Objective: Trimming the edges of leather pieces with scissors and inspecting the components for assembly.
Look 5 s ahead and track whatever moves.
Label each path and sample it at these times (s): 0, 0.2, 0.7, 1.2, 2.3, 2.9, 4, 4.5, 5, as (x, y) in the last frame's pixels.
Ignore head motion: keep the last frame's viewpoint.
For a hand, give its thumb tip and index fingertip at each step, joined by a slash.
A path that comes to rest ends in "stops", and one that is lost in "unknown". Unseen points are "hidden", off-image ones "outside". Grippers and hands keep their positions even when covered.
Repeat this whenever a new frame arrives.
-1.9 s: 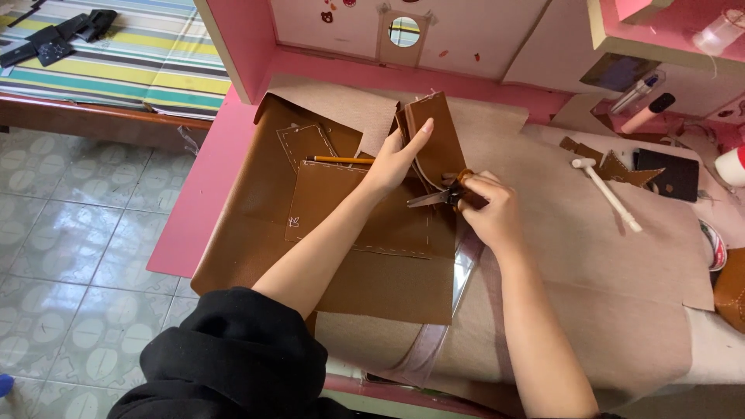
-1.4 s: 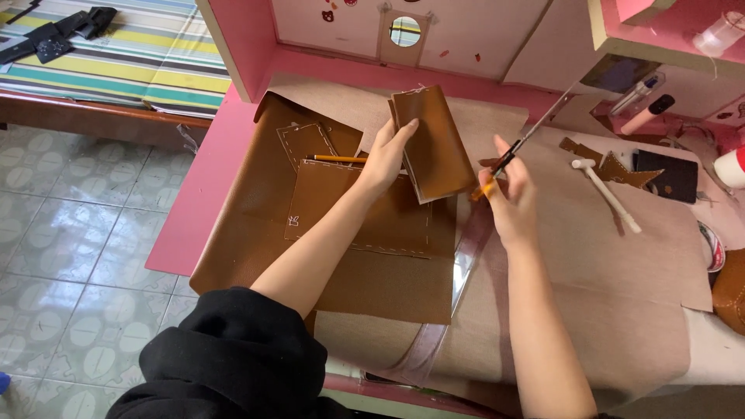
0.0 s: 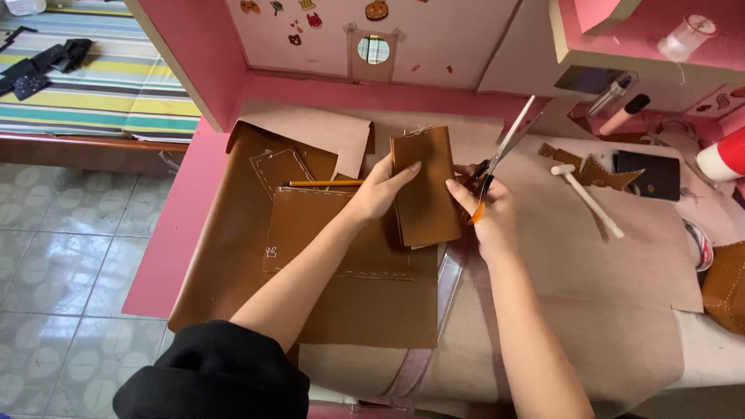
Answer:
folded brown stitched leather wallet: (424, 187) (426, 188) (420, 184) (390, 150) (455, 138) (413, 155) (378, 134) stops
orange and black handled scissors: (491, 168) (492, 169) (488, 167) (436, 206) (524, 179) (526, 172) (460, 172) (452, 180) (455, 179)
left hand: (417, 166)/(427, 149) (418, 168)/(428, 150) (397, 144)/(409, 160) (348, 124)/(357, 125) (423, 154)/(415, 143) (408, 143)/(408, 127) (370, 120)/(361, 111) (384, 126)/(367, 117) (386, 129)/(373, 119)
right hand: (445, 183)/(456, 171) (445, 183)/(458, 170) (444, 184)/(458, 169) (432, 204)/(443, 167) (468, 170)/(488, 158) (482, 170)/(483, 157) (429, 192)/(433, 207) (426, 220)/(426, 182) (423, 209)/(420, 211)

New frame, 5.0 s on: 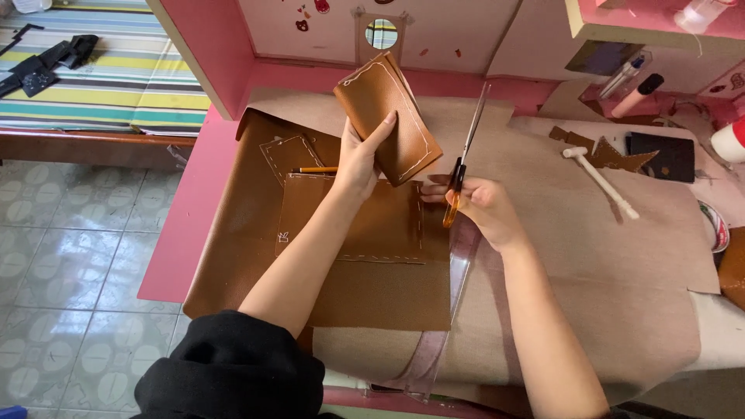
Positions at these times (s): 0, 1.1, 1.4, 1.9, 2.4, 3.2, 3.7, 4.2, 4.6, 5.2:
folded brown stitched leather wallet: (389, 119) (407, 135) (407, 134) (405, 133) (404, 135) stops
orange and black handled scissors: (462, 161) (447, 172) (446, 171) (447, 168) (452, 156) (441, 173) (444, 171) (445, 165) (437, 166) (472, 146)
left hand: (391, 113)/(378, 104) (397, 116)/(397, 100) (395, 117)/(392, 97) (394, 117)/(389, 94) (393, 116)/(390, 95) (394, 119)/(393, 93) (398, 121)/(397, 100) (390, 121)/(385, 102) (382, 113)/(384, 95) (408, 112)/(397, 104)
right hand: (430, 191)/(427, 194) (433, 191)/(431, 218) (424, 189)/(427, 213) (428, 186)/(427, 210) (458, 189)/(448, 201) (435, 193)/(444, 215) (427, 185)/(444, 218) (414, 182)/(427, 214) (417, 179)/(418, 214) (440, 163)/(438, 166)

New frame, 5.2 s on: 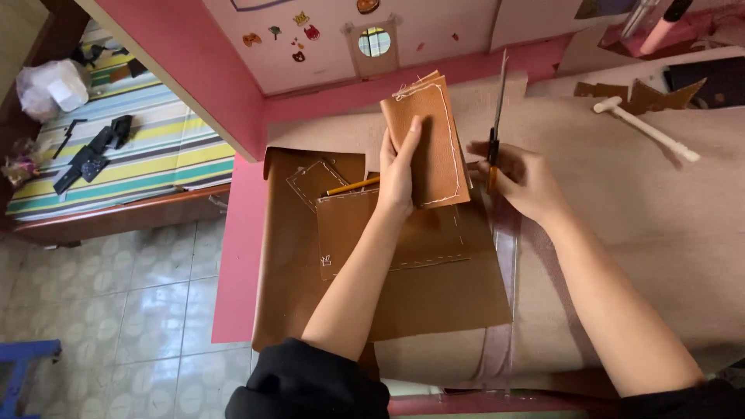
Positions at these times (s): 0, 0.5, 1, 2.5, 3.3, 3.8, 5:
orange and black handled scissors: (495, 133) (504, 135) (491, 140) (464, 155) (469, 149) (471, 153) (503, 131)
left hand: (421, 117)/(408, 111) (424, 124)/(429, 128) (417, 124)/(423, 131) (417, 126)/(420, 134) (426, 121)/(421, 139) (425, 118)/(418, 130) (409, 122)/(408, 107)
right hand: (466, 158)/(464, 161) (483, 168)/(482, 161) (481, 176)/(478, 167) (477, 187)/(475, 140) (484, 179)/(486, 158) (485, 177)/(488, 162) (472, 166)/(491, 146)

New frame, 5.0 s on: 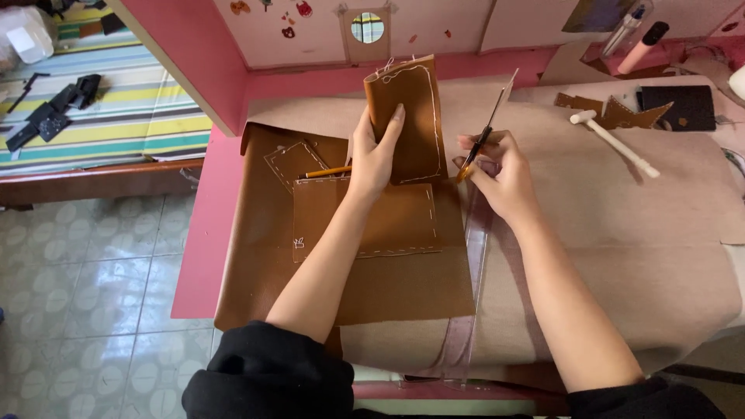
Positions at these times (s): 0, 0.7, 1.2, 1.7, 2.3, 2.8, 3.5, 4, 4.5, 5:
folded brown stitched leather wallet: (407, 122) (405, 128) (404, 125) (404, 128) (382, 120) (381, 114) (375, 104) (370, 102) (368, 107) (393, 122)
orange and black handled scissors: (487, 128) (467, 120) (467, 120) (466, 120) (499, 112) (471, 119) (474, 119) (474, 121) (465, 122) (479, 125)
left hand: (398, 109)/(397, 94) (399, 116)/(398, 102) (398, 115)/(397, 99) (398, 117)/(397, 100) (369, 98)/(351, 89) (376, 108)/(352, 98) (344, 100)/(359, 97) (324, 103)/(354, 106) (337, 100)/(356, 93) (383, 105)/(380, 102)
right hand: (455, 159)/(474, 142) (478, 152)/(492, 116) (482, 153)/(490, 118) (482, 153)/(487, 120) (479, 138)/(504, 113) (457, 157)/(486, 111) (480, 158)/(496, 116) (482, 157)/(498, 121) (464, 158)/(480, 125) (467, 161)/(461, 134)

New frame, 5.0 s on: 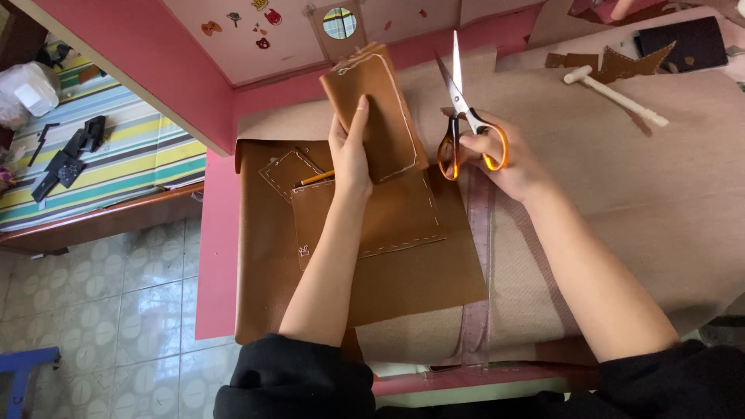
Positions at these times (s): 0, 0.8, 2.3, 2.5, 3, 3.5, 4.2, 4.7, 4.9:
folded brown stitched leather wallet: (376, 116) (402, 131) (466, 115) (457, 113) (439, 111) (446, 111) (460, 128) (460, 134) (454, 128)
orange and black handled scissors: (461, 106) (463, 82) hidden (470, 91) stops
left hand: (362, 101)/(361, 98) (390, 110)/(397, 120) (474, 170)/(430, 96) (467, 162)/(420, 92) (448, 145)/(407, 89) (452, 140)/(407, 73) (464, 150)/(439, 120) (454, 139)/(418, 102) (444, 132)/(405, 88)
right hand: (454, 146)/(445, 118) (481, 116)/(487, 94) (477, 104)/(477, 114) (472, 111)/(470, 111) (454, 133)/(462, 103) (453, 120)/(458, 98) (462, 133)/(466, 106) (459, 130)/(466, 103) (450, 132)/(460, 104)

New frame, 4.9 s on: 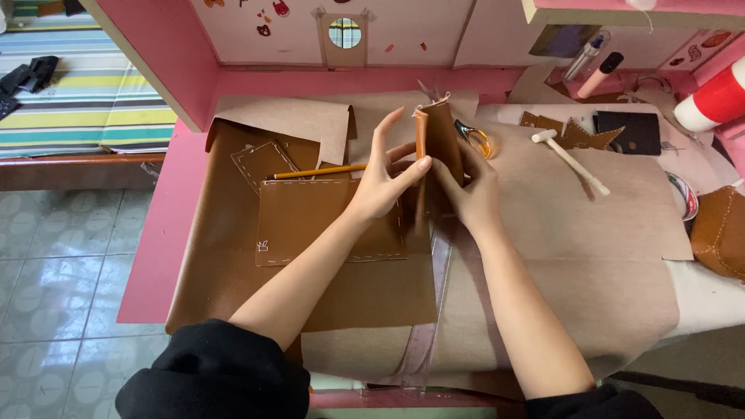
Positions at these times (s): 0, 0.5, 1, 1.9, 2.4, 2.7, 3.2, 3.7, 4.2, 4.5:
folded brown stitched leather wallet: (438, 157) (420, 161) (415, 156) (408, 140) (428, 131) (421, 132) (414, 141) (419, 137) (422, 122) (424, 124)
left hand: (430, 158)/(400, 109) (419, 145)/(388, 116) (401, 137)/(381, 119) (380, 129)/(373, 116) (375, 130)/(382, 115) (393, 126)/(373, 122) (377, 124)/(383, 120) (389, 131)/(391, 93) (381, 128)/(373, 97) (394, 128)/(365, 98)
right hand: (432, 160)/(446, 136) (437, 155)/(433, 138) (464, 151)/(451, 138) (431, 159)/(433, 149) (468, 142)/(480, 141) (459, 148)/(471, 130) (406, 191)/(422, 139) (414, 185)/(446, 121) (449, 175)/(480, 117) (464, 152)/(494, 115)

